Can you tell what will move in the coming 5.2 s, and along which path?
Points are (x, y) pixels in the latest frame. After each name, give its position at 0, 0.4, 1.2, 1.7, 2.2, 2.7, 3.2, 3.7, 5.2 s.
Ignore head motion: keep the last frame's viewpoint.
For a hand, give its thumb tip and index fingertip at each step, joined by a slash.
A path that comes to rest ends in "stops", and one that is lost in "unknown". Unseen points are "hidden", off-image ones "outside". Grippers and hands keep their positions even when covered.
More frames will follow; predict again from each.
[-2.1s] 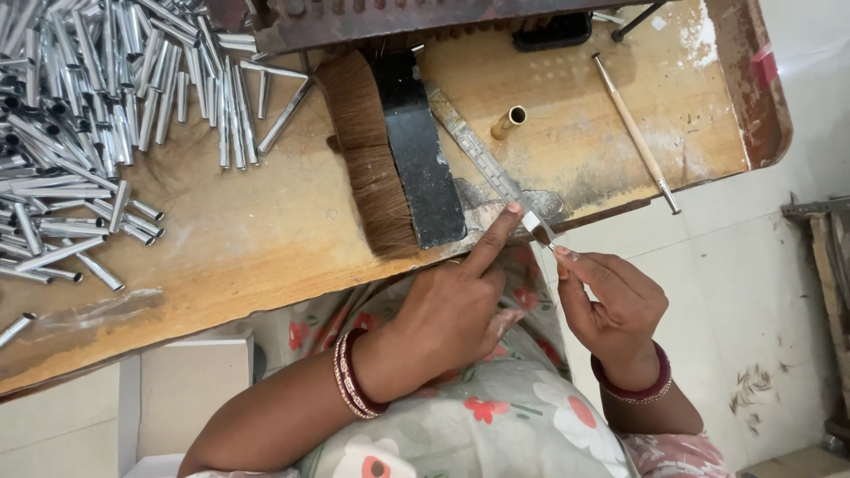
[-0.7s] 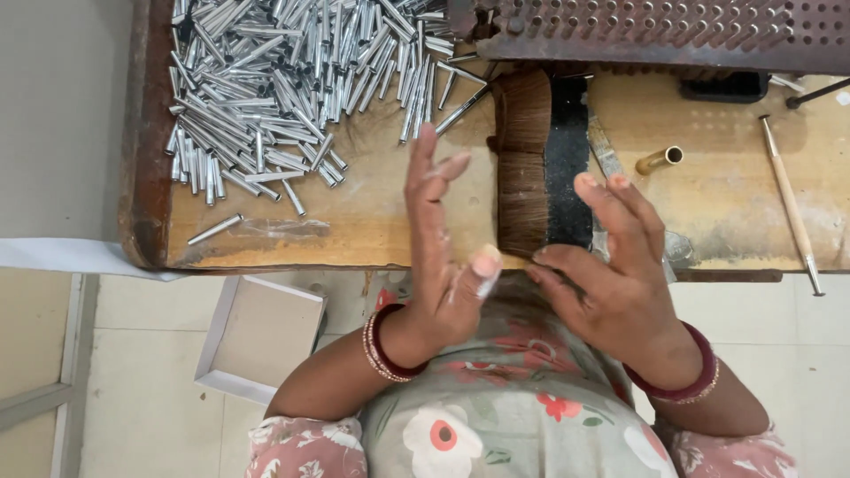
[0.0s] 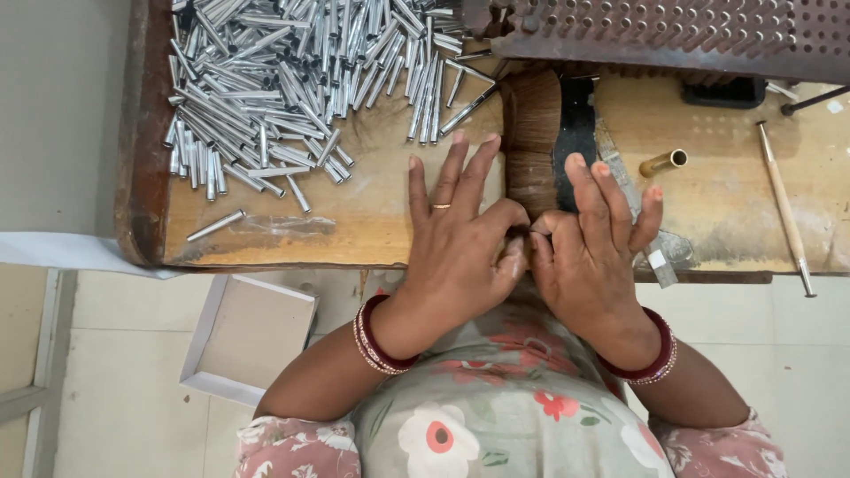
short brass tube: (663, 163) (663, 163) (663, 163) (663, 163) (663, 163) (677, 161) (691, 159) stops
small tuft of brown bristles: (526, 231) (601, 220) (601, 267) (610, 267) (695, 158) (700, 157) (698, 153) (694, 157) (686, 153)
left hand: (515, 248)/(518, 221) (512, 242)/(516, 224) (589, 276)/(577, 283) (612, 283)/(595, 293) (667, 255)/(697, 154) (658, 171)/(724, 85) (650, 203)/(669, 154) (514, 184)/(498, 191) (502, 186)/(492, 174)
right hand: (537, 231)/(548, 230) (613, 220)/(620, 218) (614, 286)/(626, 277) (596, 297)/(616, 264) (714, 153)/(711, 155) (698, 167)/(714, 148) (681, 167)/(735, 124) (656, 168)/(682, 153) (679, 151)/(695, 152)

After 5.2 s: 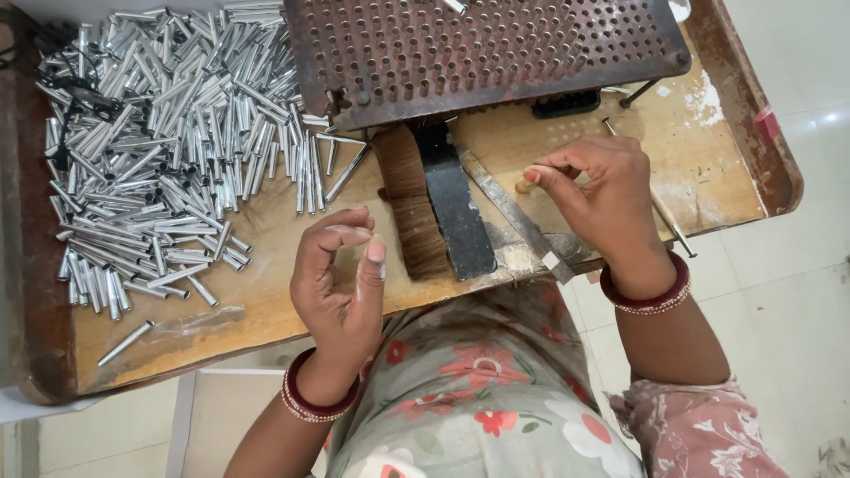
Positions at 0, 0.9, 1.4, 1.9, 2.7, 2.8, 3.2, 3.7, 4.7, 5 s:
wooden tool with metal tips: (656, 199) (656, 199) (656, 199) (656, 199) (656, 199) (656, 199) (656, 199) (656, 199) (618, 204) (521, 299)
small tuft of brown bristles: (534, 170) (534, 275) (536, 267) (569, 254) (528, 284) (525, 287) (523, 291) (519, 297) hidden hidden
silver metal ferrule: hidden hidden hidden hidden (506, 286) (506, 289) (501, 296) (490, 300) (420, 255) (417, 247)
left hand: (377, 243)/(363, 236) (512, 275)/(508, 282) (453, 257)/(457, 241) (323, 156)/(322, 146) (471, 294)/(486, 273) (468, 299)/(485, 276) (473, 302)/(487, 281) (477, 302)/(468, 289) (424, 262)/(424, 255) (417, 258)/(421, 242)
right hand: (528, 170)/(541, 168) (540, 293)/(535, 248) (549, 262)/(553, 256) (586, 240)/(586, 235) (545, 278)/(540, 273) (540, 280)/(540, 274) (510, 300)/(525, 282) (522, 326)/(532, 260) (610, 201)/(631, 203) (524, 290)/(539, 283)

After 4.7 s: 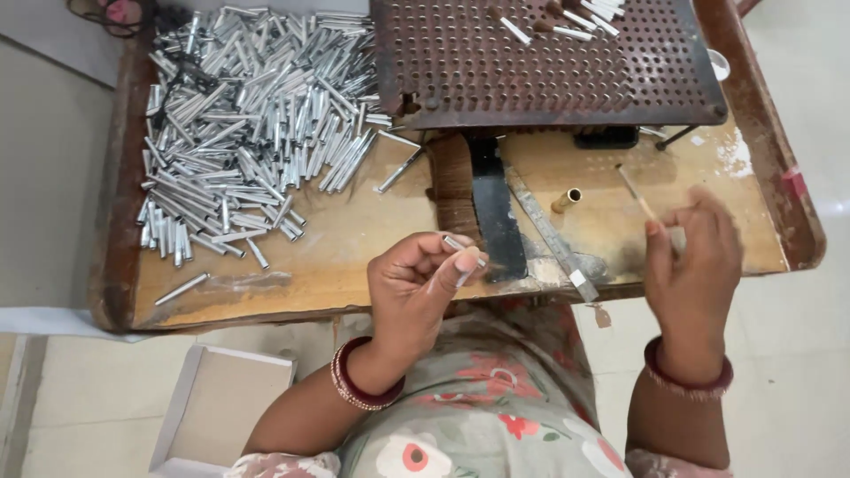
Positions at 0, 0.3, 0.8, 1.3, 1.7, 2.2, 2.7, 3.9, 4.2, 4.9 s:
wooden tool with metal tips: (656, 223) (560, 296) (640, 275) (629, 210) stops
small tuft of brown bristles: hidden hidden (455, 242) (478, 262) (498, 278) (523, 300) (541, 308) hidden hidden hidden
silver metal ferrule: (462, 250) (462, 241) (477, 250) (532, 310) (523, 316) (539, 314) (560, 331) (569, 319) (530, 286) hidden
left hand: (465, 256)/(465, 250) (461, 251)/(464, 237) (479, 258)/(478, 261) (523, 313)/(520, 295) (500, 294)/(502, 297) (525, 316)/(530, 297) (547, 338)/(548, 333) (562, 334)/(561, 338) (512, 294)/(506, 261) (470, 302)/(461, 236)
right hand: (645, 223)/(665, 226) (556, 295)/(573, 288) (606, 249)/(616, 239) (533, 314)/(546, 296) (527, 329)/(543, 311) (529, 321)/(550, 310) (550, 344)/(575, 330) (556, 365)/(560, 357) (536, 297)/(542, 279) (524, 264)/(534, 225)

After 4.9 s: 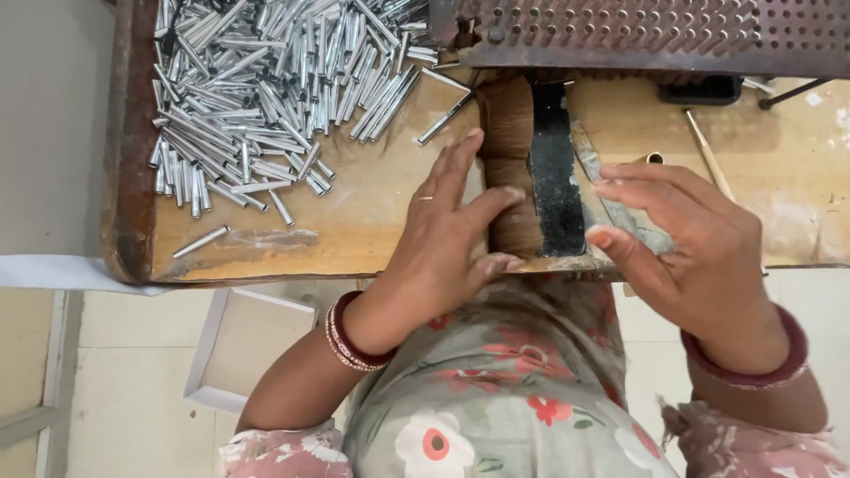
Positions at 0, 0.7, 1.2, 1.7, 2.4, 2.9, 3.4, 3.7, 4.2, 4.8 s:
short brass tube: (649, 161) (649, 161) (649, 161) (649, 161) (649, 161) (649, 161) (649, 161) (659, 158) (676, 162) (667, 168)
small tuft of brown bristles: hidden hidden (508, 241) (560, 244) (635, 247) (664, 170) (670, 166) (674, 163) (680, 159) (667, 164)
left hand: (515, 266)/(517, 191) (472, 241)/(444, 174) (505, 260)/(503, 227) (515, 253)/(498, 197) (550, 255)/(545, 267) (645, 209)/(685, 101) (636, 188)/(710, 86) (593, 194)/(581, 193) (471, 186)/(456, 181) (451, 186)/(438, 166)
right hand: (592, 233)/(611, 188) (528, 254)/(533, 236) (522, 235)/(533, 237) (577, 248)/(583, 240) (651, 238)/(651, 234) (679, 164)/(687, 167) (627, 231)/(697, 140) (644, 168)/(684, 129) (643, 171)/(671, 158) (640, 171)/(673, 162)

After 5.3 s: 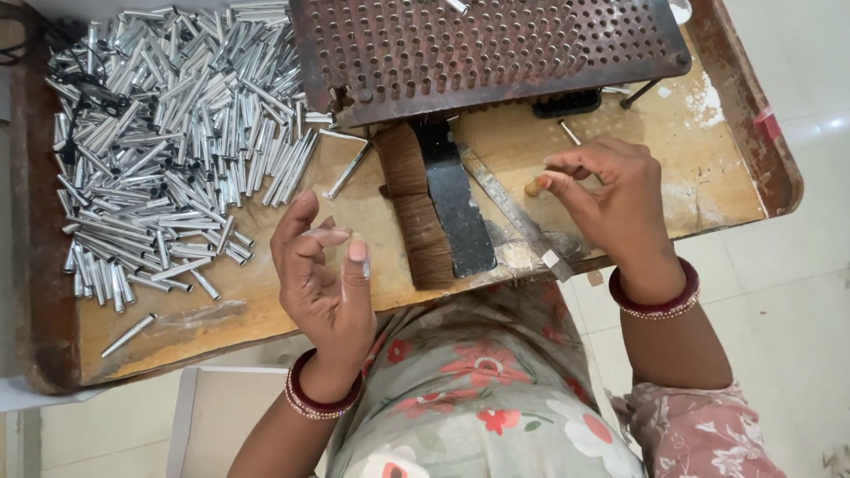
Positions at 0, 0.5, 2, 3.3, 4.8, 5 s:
wooden tool with metal tips: (571, 134) (571, 134) (571, 134) (571, 134) (588, 198) (530, 289)
small tuft of brown bristles: (545, 174) (546, 230) (556, 266) hidden hidden hidden
silver metal ferrule: hidden hidden hidden (497, 304) (405, 256) (395, 244)
left hand: (358, 243)/(345, 234) (473, 265)/(455, 223) (283, 144)/(279, 145) (468, 308)/(482, 288) (411, 259)/(411, 244) (399, 250)/(403, 232)
right hand: (538, 179)/(554, 166) (578, 222)/(567, 221) (573, 253)/(582, 241) (516, 301)/(527, 286) (590, 204)/(602, 199) (530, 281)/(545, 276)

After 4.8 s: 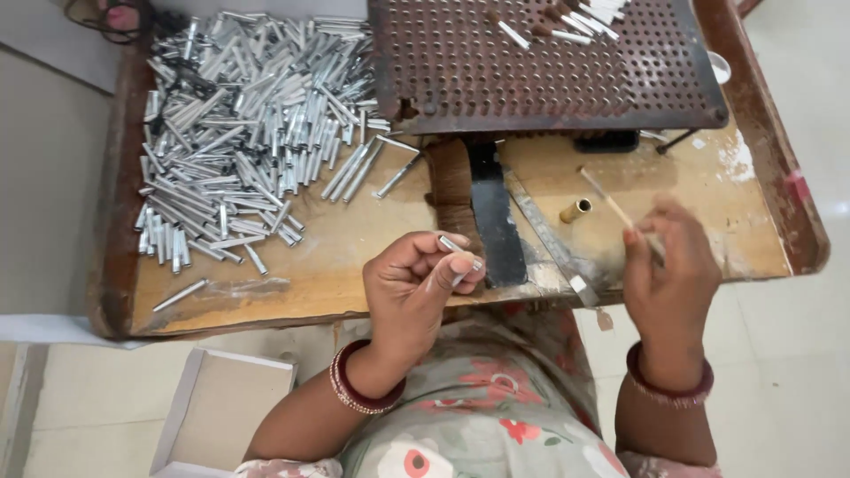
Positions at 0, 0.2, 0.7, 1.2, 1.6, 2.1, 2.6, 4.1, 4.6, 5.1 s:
wooden tool with metal tips: (628, 223) (569, 297) (572, 277) (644, 225) stops
small tuft of brown bristles: hidden hidden (428, 242) (460, 260) (487, 276) (522, 296) (587, 295) (575, 178) stops
silver metal ferrule: (460, 251) (444, 241) (441, 253) (535, 307) (536, 305) (536, 304) (600, 295) (559, 198) stops
small tuft of brown bristles: hidden hidden hidden hidden hidden hidden hidden (426, 267) (469, 289) (494, 272)
left hand: (461, 257)/(460, 244) (451, 247)/(455, 233) (463, 256)/(461, 252) (538, 327)/(540, 311) (506, 304)/(511, 306) (536, 326)/(541, 317) (552, 373)/(545, 347) (396, 271)/(409, 282) (451, 279)/(450, 289) (473, 288)/(465, 284)
right hand: (627, 231)/(639, 227) (566, 293)/(582, 289) (570, 278)/(583, 270) (536, 331)/(557, 313) (539, 335)/(551, 317) (539, 347)/(557, 338) (606, 330)/(606, 322) (551, 274)/(562, 263) (480, 294)/(484, 284) (518, 268)/(524, 261)

